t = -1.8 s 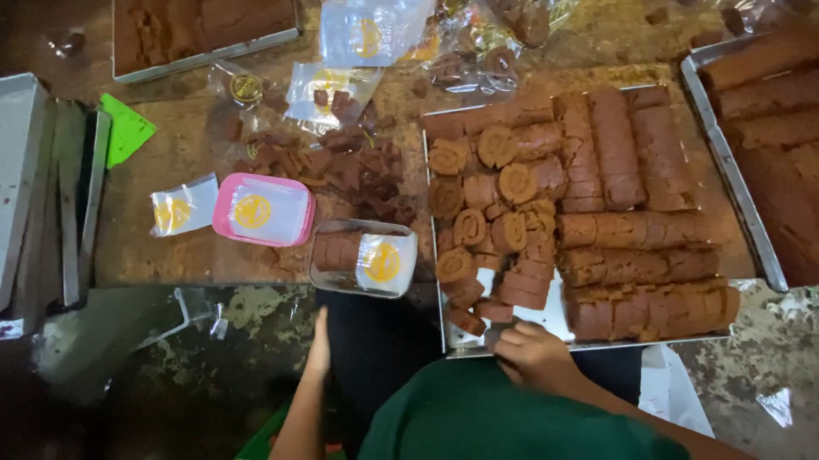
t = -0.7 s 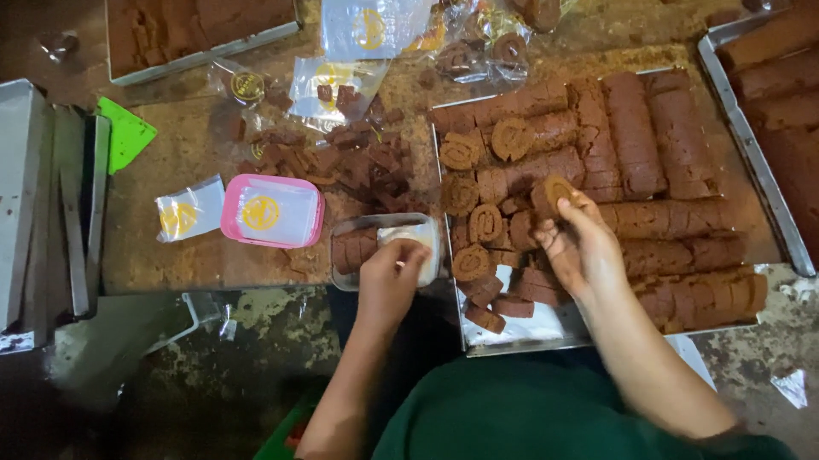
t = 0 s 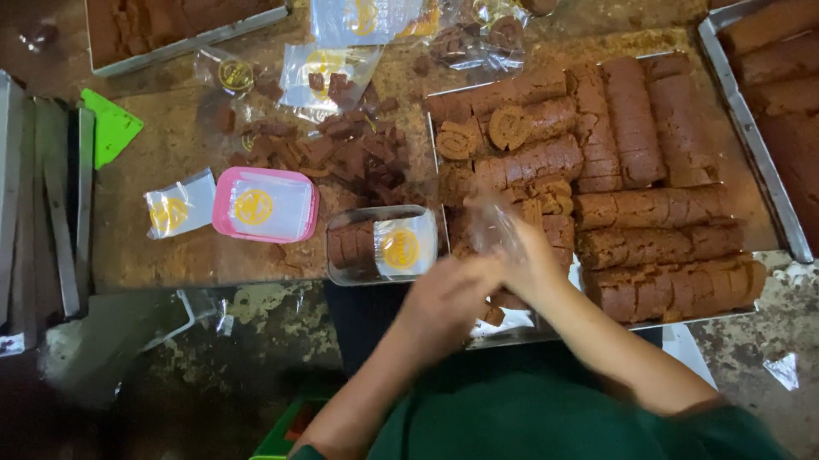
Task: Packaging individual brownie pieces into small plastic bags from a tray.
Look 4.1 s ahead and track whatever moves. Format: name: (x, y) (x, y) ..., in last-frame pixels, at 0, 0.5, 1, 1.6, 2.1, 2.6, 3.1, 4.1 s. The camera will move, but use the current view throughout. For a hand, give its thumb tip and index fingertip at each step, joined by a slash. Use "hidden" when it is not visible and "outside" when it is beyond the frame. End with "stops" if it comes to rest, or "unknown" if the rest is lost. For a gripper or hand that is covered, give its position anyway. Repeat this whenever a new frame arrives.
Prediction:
brownie roll slice: (493, 252) (586, 240) (638, 139) (478, 245) hidden hidden hidden hidden
brownie roll slice: (509, 126) (509, 126) (509, 126) (509, 126) (509, 126) (461, 186) hidden hidden
brownie roll slice: (456, 183) (456, 183) (456, 183) (456, 183) (456, 183) (456, 183) (456, 183) (483, 216)
small clear plastic bag: (493, 230) (469, 197) (480, 214) (493, 234) (534, 32) hidden hidden hidden
small clear plastic bag: hidden hidden hidden hidden hidden hidden (405, 236) (444, 184)
left hand: (489, 286)/(502, 274) (484, 239)/(487, 226) (415, 237)/(421, 203) (485, 247)/(504, 218) (438, 263)/(428, 236) (426, 240)/(438, 220) (469, 265)/(490, 239) (453, 245)/(476, 218)
right hand: (489, 227)/(488, 211) (526, 234)/(539, 168) (683, 169)/(702, 138) (488, 278)/(487, 266) (523, 130)/(520, 89) (469, 209)/(490, 164) (490, 228)/(472, 199) (487, 249)/(470, 196)

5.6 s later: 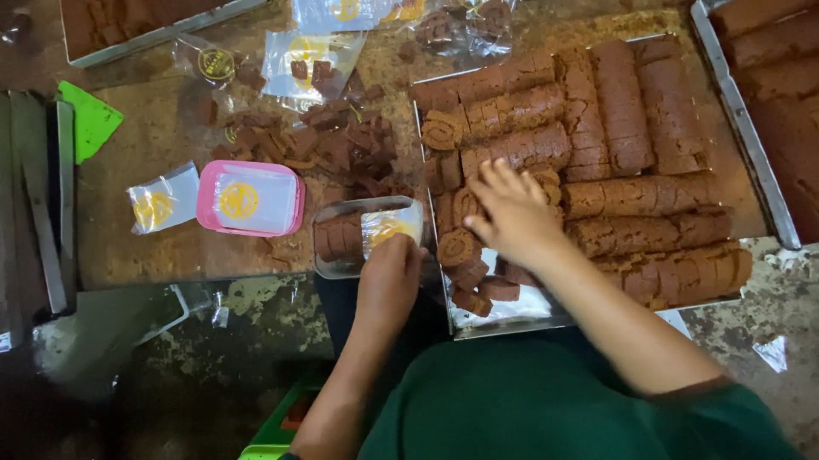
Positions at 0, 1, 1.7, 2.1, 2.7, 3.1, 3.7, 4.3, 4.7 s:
brownie roll slice: (443, 129) (443, 129) (443, 129) (443, 129) (443, 129) (443, 129) (434, 184) hidden hidden
brownie roll slice: (457, 248) (457, 248) (459, 234) (476, 230) (473, 218) hidden hidden hidden hidden
small clear plastic bag: (390, 230) (453, 68) hidden hidden hidden hidden hidden hidden hidden
small clear plastic bag: hidden (389, 228) (425, 201) (411, 201) (440, 188) hidden hidden hidden hidden
left hand: (426, 251)/(412, 257) (420, 250)/(414, 230) (435, 245)/(449, 212) (456, 262)/(476, 234) (470, 263)/(484, 241) (414, 254)/(410, 250) (412, 245)/(421, 214) (421, 253)/(410, 229) (407, 254)/(403, 246)
right hand: (467, 222)/(472, 186) (469, 239)/(452, 202) (456, 256)/(449, 210) (459, 253)/(462, 218) (456, 241)/(478, 185) (482, 133)/(483, 92) (444, 209)/(459, 173) (479, 222)/(439, 198) (512, 249)/(487, 221)

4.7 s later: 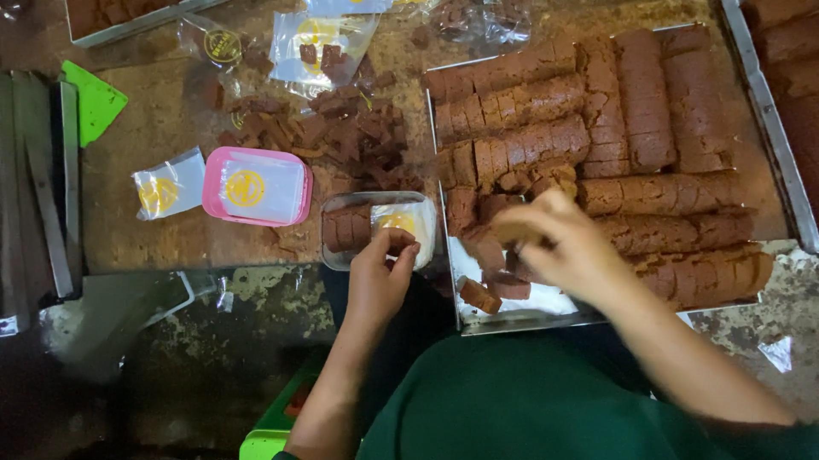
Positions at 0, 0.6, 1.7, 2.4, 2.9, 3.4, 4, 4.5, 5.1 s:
brownie roll slice: hidden hidden (537, 173) (497, 267) hidden hidden hidden hidden hidden
small clear plastic bag: hidden hidden hidden (401, 234) (418, 229) (452, 232) (460, 237) (458, 234) (464, 242)
left hand: (416, 249)/(412, 241) (478, 287)/(486, 277) (420, 249)/(428, 237) (454, 252)/(417, 205) (402, 239)/(410, 229) (433, 242)/(444, 218) (441, 242)/(453, 218) (448, 243)/(460, 226) (465, 257)/(470, 233)
right hand: (525, 248)/(500, 218) (499, 276)/(498, 207) (544, 190)/(548, 157) (503, 243)/(473, 244) (529, 200)/(523, 190) (550, 200)/(532, 179) (476, 242)/(472, 229) (490, 231)/(468, 233) (490, 232)/(489, 224)

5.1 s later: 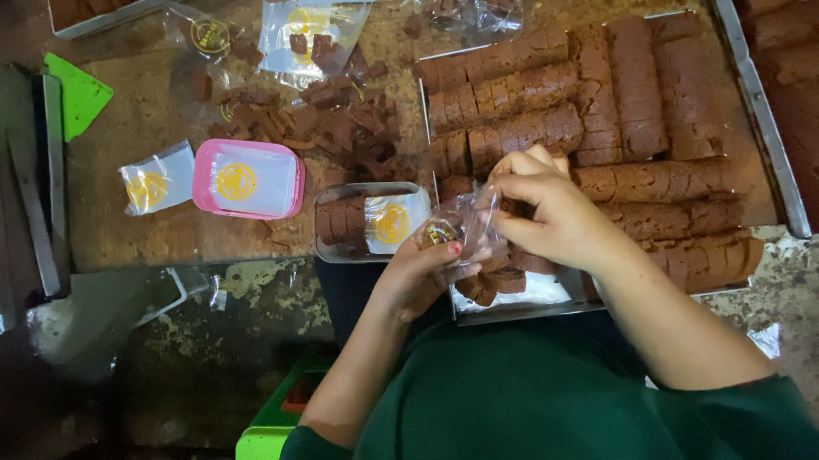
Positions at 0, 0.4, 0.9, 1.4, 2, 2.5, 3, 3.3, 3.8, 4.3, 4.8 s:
brownie roll slice: hidden hidden hidden hidden hidden (523, 160) (484, 206) (456, 204) hidden hidden hidden
brownie roll slice: hidden hidden hidden hidden hidden hidden hidden hidden hidden (512, 171) (460, 228)
small clear plastic bag: (461, 230) (446, 217) (460, 231) (464, 232) hidden hidden hidden hidden hidden hidden hidden
small clear plastic bag: (394, 222) (394, 222) (394, 222) (394, 222) (396, 217) (396, 220) (419, 192) (449, 202) (484, 214) hidden hidden
small clear plastic bag: hidden hidden hidden hidden hidden hidden (391, 223) (391, 223) (391, 223) (396, 215) (412, 177)
left hand: (462, 246)/(466, 222) (449, 216)/(449, 202) (443, 226)/(456, 209) (437, 225)/(460, 210) (423, 241)/(408, 249) (413, 248)/(422, 211) (457, 231)/(482, 194) (450, 222)/(448, 176) (460, 235)/(462, 230) (417, 237)/(420, 225) (435, 228)/(444, 182)
right hand: (486, 219)/(486, 211) (469, 261)/(468, 222) (490, 222)/(490, 245) (471, 247)/(471, 224) (671, 104)/(651, 71) (528, 169)/(539, 128) (468, 242)/(466, 226) (478, 249)/(467, 216) (525, 214)/(493, 205) (524, 175)/(523, 148) (461, 251)/(443, 203)

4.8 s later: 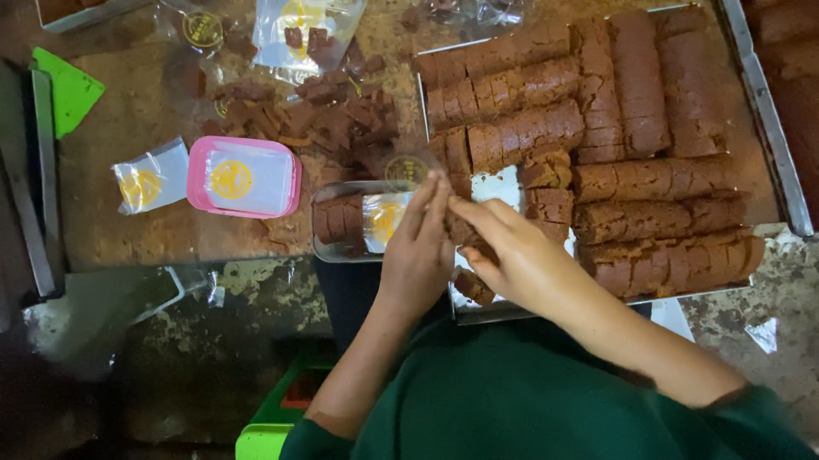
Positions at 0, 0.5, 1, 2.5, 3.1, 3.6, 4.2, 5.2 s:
brownie roll slice: (473, 287) (473, 287) (473, 287) (473, 287) (473, 287) (473, 287) hidden (459, 233)
brownie roll slice: (491, 219) (491, 219) (457, 217) hidden hidden hidden hidden hidden
small clear plastic bag: (384, 220) (393, 214) (437, 187) hidden hidden hidden hidden hidden
small clear plastic bag: hidden hidden hidden (396, 222) (397, 214) (446, 175) (484, 211) hidden
small clear plastic bag: hidden hidden hidden hidden hidden (397, 224) (397, 224) (450, 202)
left hand: (435, 226)/(445, 180) (415, 241)/(416, 238) (447, 234)/(451, 193) (485, 261)/(490, 248) (410, 234)/(413, 226) (458, 238)/(466, 200) (509, 272)/(528, 251) (446, 248)/(463, 200)
right hand: (462, 250)/(444, 202) (517, 217)/(496, 172) (462, 244)/(466, 226) (481, 235)/(477, 181) (506, 235)/(503, 210) (475, 259)/(479, 192) (504, 242)/(494, 237) (466, 261)/(469, 247)

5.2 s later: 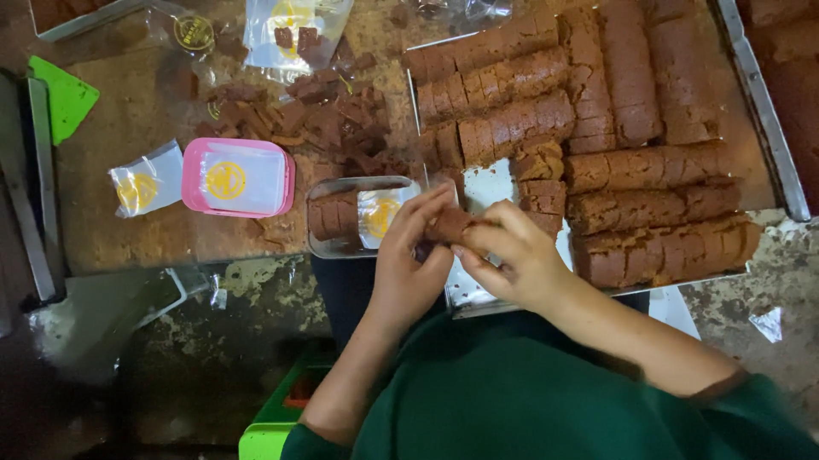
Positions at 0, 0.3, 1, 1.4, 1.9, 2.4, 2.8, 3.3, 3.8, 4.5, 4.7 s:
brownie roll slice: hidden hidden (450, 187) (450, 187) (450, 187) (457, 201) (473, 218) hidden hidden hidden hidden
brownie roll slice: hidden hidden hidden hidden hidden hidden hidden (487, 218) (439, 221) hidden hidden
small clear plastic bag: (438, 194) (429, 177) hidden hidden hidden hidden hidden hidden hidden hidden hidden
small clear plastic bag: (381, 215) (381, 215) (389, 208) (422, 204) (493, 65) hidden hidden hidden hidden hidden hidden
small clear plastic bag: hidden hidden hidden hidden (389, 211) (388, 210) (434, 187) hidden hidden hidden hidden
small clear plastic bag: hidden hidden hidden hidden hidden hidden (382, 218) (390, 211) (420, 206) hidden hidden
small clear plastic bag: hidden hidden hidden hidden hidden hidden hidden hidden (374, 217) (394, 211) (390, 210)
left hand: (437, 241)/(452, 192) (445, 228)/(451, 193) (410, 228)/(408, 224) (430, 234)/(429, 188) (421, 228)/(411, 219) (406, 235)/(416, 212) (444, 233)/(461, 205) (425, 234)/(409, 237) (430, 230)/(433, 190) (426, 237)/(410, 242) (409, 231)/(411, 223)
right hand: (458, 253)/(460, 239) (465, 249)/(443, 236) (456, 237)/(451, 219) (444, 237)/(440, 222) (490, 186)/(481, 149) (460, 212)/(462, 180) (461, 238)/(462, 198) (485, 242)/(488, 210) (436, 237)/(434, 221) (534, 290)/(533, 251) (545, 278)/(550, 266)

